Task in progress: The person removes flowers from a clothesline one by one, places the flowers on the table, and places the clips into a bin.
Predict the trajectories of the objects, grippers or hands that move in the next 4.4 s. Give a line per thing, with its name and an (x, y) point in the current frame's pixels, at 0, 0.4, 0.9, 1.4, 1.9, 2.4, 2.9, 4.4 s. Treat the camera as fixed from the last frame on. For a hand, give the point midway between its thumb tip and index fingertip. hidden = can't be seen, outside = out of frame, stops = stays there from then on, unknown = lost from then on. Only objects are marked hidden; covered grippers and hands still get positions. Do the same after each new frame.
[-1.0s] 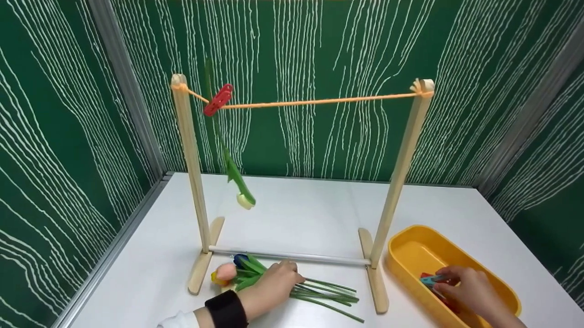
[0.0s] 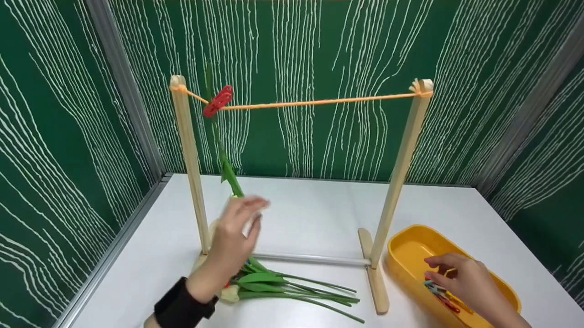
white tulip with green stem: (224, 153) (210, 155) (225, 156) (214, 157) (215, 156) (214, 157) (214, 166) (276, 259)
red clothespin: (218, 100) (218, 100) (218, 100) (218, 100) (218, 100) (217, 112) (229, 91) (440, 232)
left hand: (276, 207) (232, 145) (232, 127) (232, 133) (232, 134) (231, 136) (234, 141) (315, 253)
right hand: (433, 270) (398, 256) (321, 209) (283, 133) (245, 91) (235, 107) (254, 85) (462, 233)

